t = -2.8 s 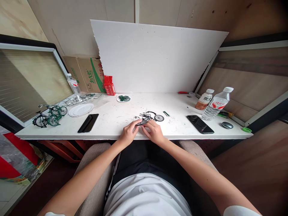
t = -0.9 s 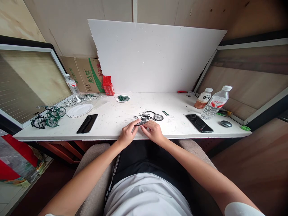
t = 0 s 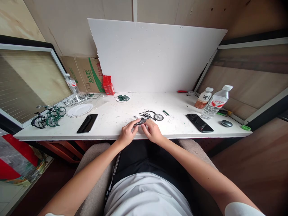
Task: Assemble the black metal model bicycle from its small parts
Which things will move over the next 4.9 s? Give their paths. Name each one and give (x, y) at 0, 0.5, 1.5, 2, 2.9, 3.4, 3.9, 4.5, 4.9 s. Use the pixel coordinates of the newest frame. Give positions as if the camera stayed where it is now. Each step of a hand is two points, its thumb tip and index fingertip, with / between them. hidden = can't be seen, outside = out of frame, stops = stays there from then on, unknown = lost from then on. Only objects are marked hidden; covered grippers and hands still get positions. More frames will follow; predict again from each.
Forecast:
left hand: (138, 126)/(140, 120) (138, 126)/(140, 120) (138, 126)/(140, 120) (138, 126)/(140, 120) (137, 127)/(140, 120) (137, 127)/(140, 120) (137, 124)/(139, 118) (136, 122)/(136, 115) (136, 123)/(136, 115)

